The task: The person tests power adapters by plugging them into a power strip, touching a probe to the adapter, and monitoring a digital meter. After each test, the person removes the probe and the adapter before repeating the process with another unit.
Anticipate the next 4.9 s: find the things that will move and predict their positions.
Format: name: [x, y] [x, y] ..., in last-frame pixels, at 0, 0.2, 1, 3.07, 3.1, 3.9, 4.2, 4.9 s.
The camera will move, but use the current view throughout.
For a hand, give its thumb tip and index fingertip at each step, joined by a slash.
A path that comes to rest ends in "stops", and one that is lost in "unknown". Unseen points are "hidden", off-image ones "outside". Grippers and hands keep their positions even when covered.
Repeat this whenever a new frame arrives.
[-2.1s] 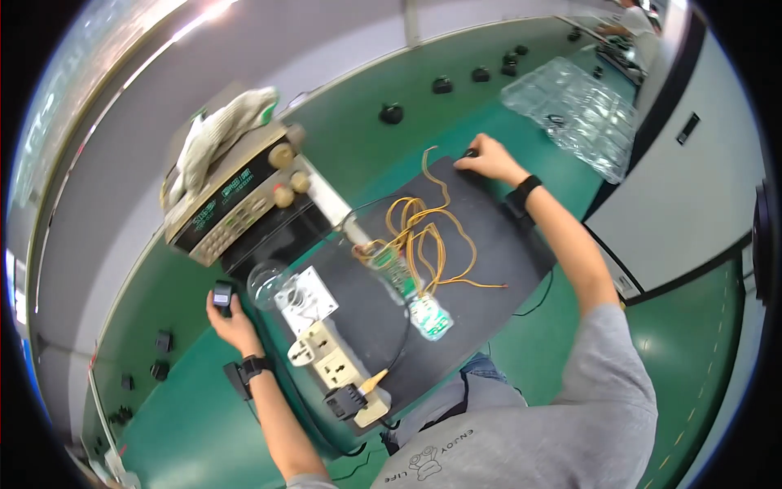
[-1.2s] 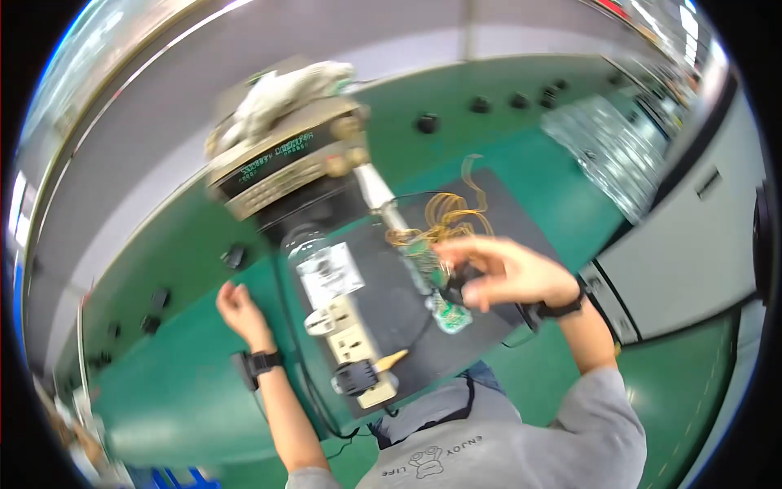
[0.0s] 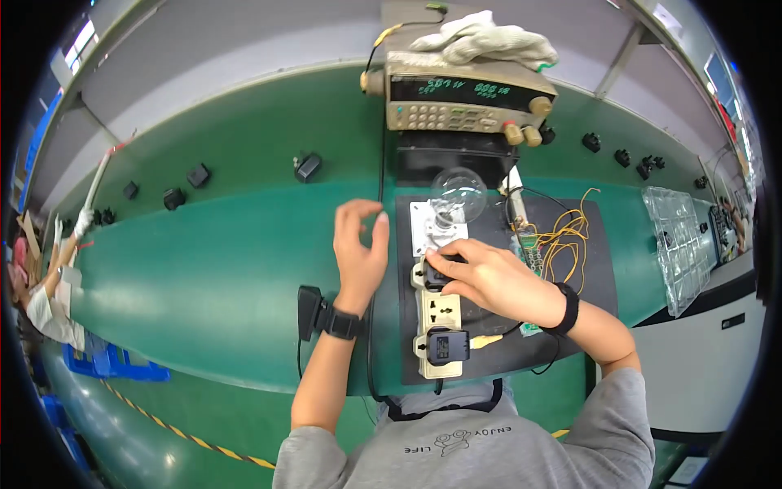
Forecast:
black power adapter: [448, 346] [448, 346] [425, 298] [279, 169] stops
black power adapter: [442, 270] [443, 269] [443, 269] [443, 269] [443, 269] [455, 276] [483, 279] [332, 176]
black power adapter: [546, 134] [546, 134] [546, 134] [451, 342] stops
yellow USB test probe with black cable: [484, 341] [484, 341] [475, 269] [476, 268] [476, 268] [493, 273] [477, 343] [482, 340]
left hand: [383, 222]/[379, 217] [427, 321]/[423, 303] [419, 317]/[410, 277] [316, 204]/[285, 203] [317, 204]/[289, 201] [436, 291]/[433, 257] [450, 297]/[447, 249] [322, 190]/[300, 176]
right hand: [451, 300]/[433, 258] [475, 335]/[469, 296] [482, 276]/[477, 265] [465, 357]/[440, 328] [462, 357]/[436, 329] [494, 291]/[490, 278] [485, 351]/[479, 332] [549, 158]/[556, 137]

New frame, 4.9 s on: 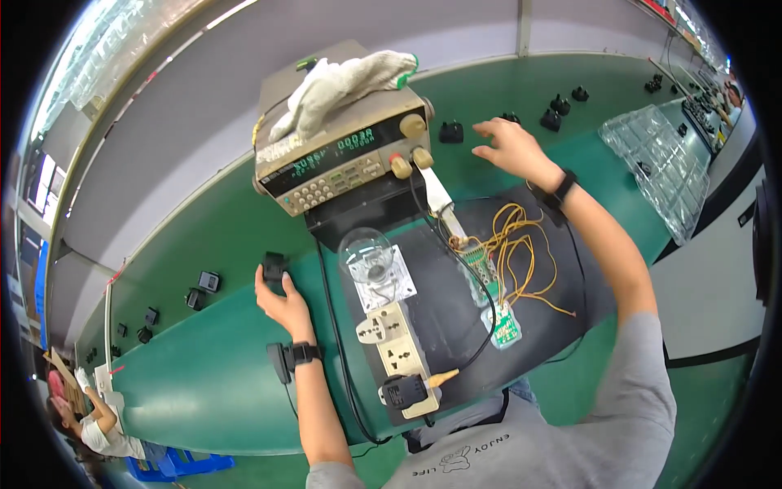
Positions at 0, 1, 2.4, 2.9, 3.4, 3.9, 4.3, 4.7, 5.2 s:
black power adapter: [274, 269] [197, 302] stops
black power adapter: [404, 391] [404, 391] [375, 368] [350, 327] [267, 246] [226, 284] stops
black power adapter: [451, 132] [388, 317] stops
black power adapter: [510, 120] [510, 120] [510, 120] [510, 120] [462, 145] [479, 185] [426, 382] [413, 387] [415, 390]
yellow USB test probe with black cable: [441, 378] [441, 378] [419, 314] [416, 313] [418, 316] [418, 316] [418, 316] [418, 316] [449, 307]
left hand: [282, 276]/[260, 270] [293, 282]/[260, 279] [394, 385]/[368, 343] [327, 341]/[338, 308] [281, 248]/[256, 240] [263, 260]/[232, 272] [286, 292]/[260, 299] [309, 295]/[287, 287] [406, 341]/[395, 308]
right hand: [475, 157]/[475, 132] [417, 323]/[387, 296] [433, 312]/[429, 304] [428, 319]/[422, 310] [464, 159]/[459, 128] [488, 202]/[475, 162] [449, 393]/[422, 373] [436, 400]/[404, 382] [460, 321]/[454, 307]

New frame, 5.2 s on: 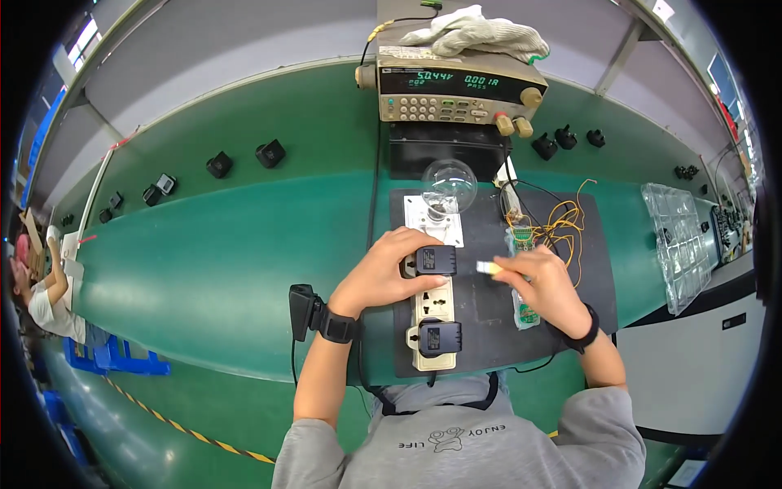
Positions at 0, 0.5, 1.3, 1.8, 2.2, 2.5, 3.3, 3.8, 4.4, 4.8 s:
black power adapter: [435, 260] [452, 285] [465, 292] [463, 290] [462, 290] [464, 289] [305, 158] [308, 152] stops
black power adapter: [544, 147] [544, 147] [544, 147] [544, 147] [544, 147] [544, 147] [542, 171] [540, 195] [467, 236] [442, 263]
yellow USB test probe with black cable: [491, 268] [469, 340] [471, 339] [471, 338] [472, 337] [468, 335] [477, 331] stops
left hand: [441, 286]/[442, 249] [464, 317]/[453, 259] [472, 318]/[471, 275] [470, 316]/[471, 273] [469, 317]/[471, 272] [471, 316]/[473, 269] [314, 155]/[293, 149] [309, 157]/[268, 160] [432, 255]/[434, 228] [394, 219]/[392, 211]
right hand: [497, 284]/[496, 269] [479, 348]/[474, 330] [479, 348]/[477, 332] [481, 346]/[479, 330] [478, 348]/[479, 330] [474, 346]/[472, 327] [501, 154]/[500, 134] [542, 207]/[549, 161] [463, 266]/[471, 203] [455, 284]/[432, 250]

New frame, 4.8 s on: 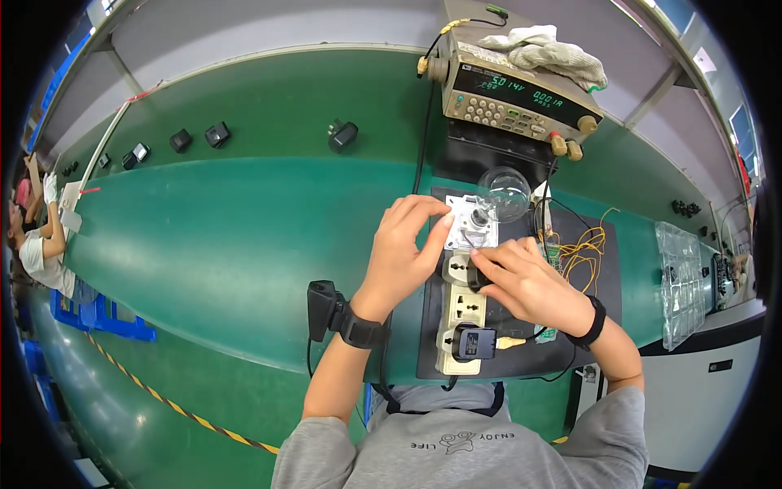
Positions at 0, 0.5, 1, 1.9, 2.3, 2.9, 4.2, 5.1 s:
black power adapter: [474, 342] [474, 342] [474, 342] [470, 350] [463, 297] [455, 292] [333, 118] [333, 118]
black power adapter: [595, 156] [595, 156] [595, 156] [595, 156] [595, 156] [595, 156] [573, 285] [474, 346]
yellow USB test probe with black cable: [508, 342] [508, 342] [508, 342] [507, 275] [509, 275] [509, 271] [513, 270] [504, 276]
left hand: [446, 219]/[443, 211] [440, 213]/[438, 209] [466, 275]/[469, 251] [477, 378]/[455, 318] [464, 320]/[452, 275] [450, 300]/[435, 265] [370, 187]/[325, 170] [478, 297]/[482, 255]
right hand: [492, 294]/[478, 256] [487, 284]/[479, 241] [486, 298]/[485, 258] [504, 290]/[504, 270] [505, 291]/[505, 271] [499, 289]/[501, 266] [571, 309]/[598, 240] [514, 285]/[517, 266]

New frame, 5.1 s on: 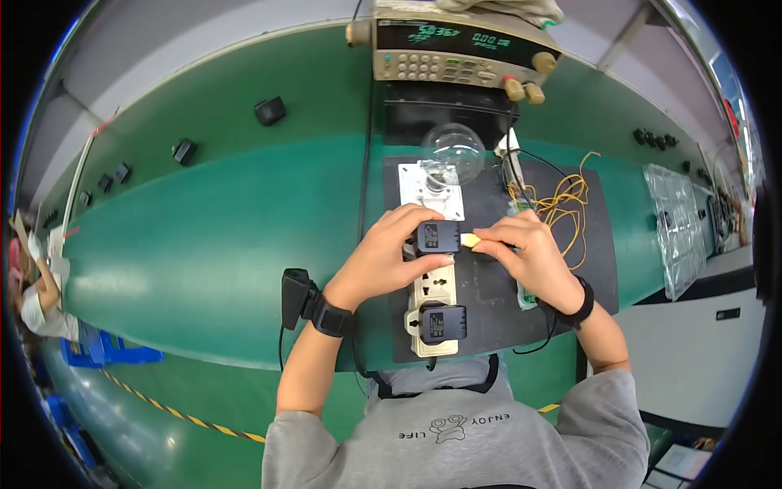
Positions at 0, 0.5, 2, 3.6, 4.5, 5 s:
black power adapter: [437, 237] [476, 280] [309, 122] [257, 111] stops
black power adapter: [444, 322] [444, 322] [444, 322] [444, 322] [419, 341] [384, 220]
yellow USB test probe with black cable: [472, 241] [483, 314] [486, 314] [486, 314] [481, 235] [457, 238]
left hand: [447, 267]/[445, 221] [467, 311]/[471, 254] [315, 123]/[289, 116] [381, 179]/[351, 152] [421, 370]/[396, 310] [349, 236]/[358, 202]
right hand: [486, 250]/[486, 229] [489, 320]/[490, 308] [511, 104]/[511, 73] [462, 258]/[438, 218] [480, 248]/[474, 230] [448, 255]/[444, 236]

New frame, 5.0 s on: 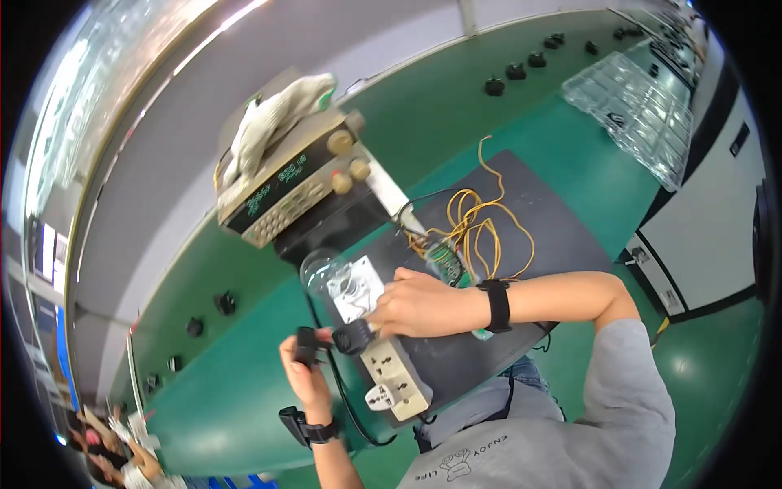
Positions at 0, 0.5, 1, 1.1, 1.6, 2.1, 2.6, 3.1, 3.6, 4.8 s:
black power adapter: [307, 346] [260, 271] [245, 279] [241, 288] [215, 318] stops
black power adapter: [353, 336] [353, 336] [353, 336] [353, 336] [353, 336] [353, 336] [364, 334] [359, 352] [298, 317] [263, 261]
black power adapter: [494, 87] [494, 87] [475, 80] [449, 86] [373, 378] [383, 400] [393, 392] stops
black power adapter: [516, 72] [516, 72] [516, 72] [516, 72] [516, 72] [516, 72] [516, 72] [516, 72] [516, 72] [476, 151]
yellow USB test probe with black cable: [375, 325] [387, 321] [387, 321] [387, 321] [387, 321] [387, 321] [387, 321] [431, 372] stops
left hand: [295, 364]/[304, 332] [266, 274]/[251, 277] [264, 262]/[233, 281] [259, 269]/[231, 289] [265, 290]/[239, 303] [274, 306]/[248, 309] [387, 350]/[366, 315] [384, 366]/[349, 329] [309, 323]/[278, 309] [266, 274]/[241, 281]
right hand: [389, 334]/[380, 321] [484, 114]/[508, 93] [483, 90]/[489, 74] [470, 95]/[471, 78] [432, 369]/[390, 335] [427, 395]/[382, 392] [407, 332]/[386, 310] [446, 372]/[439, 359] [449, 323]/[441, 291] [481, 165]/[476, 157]

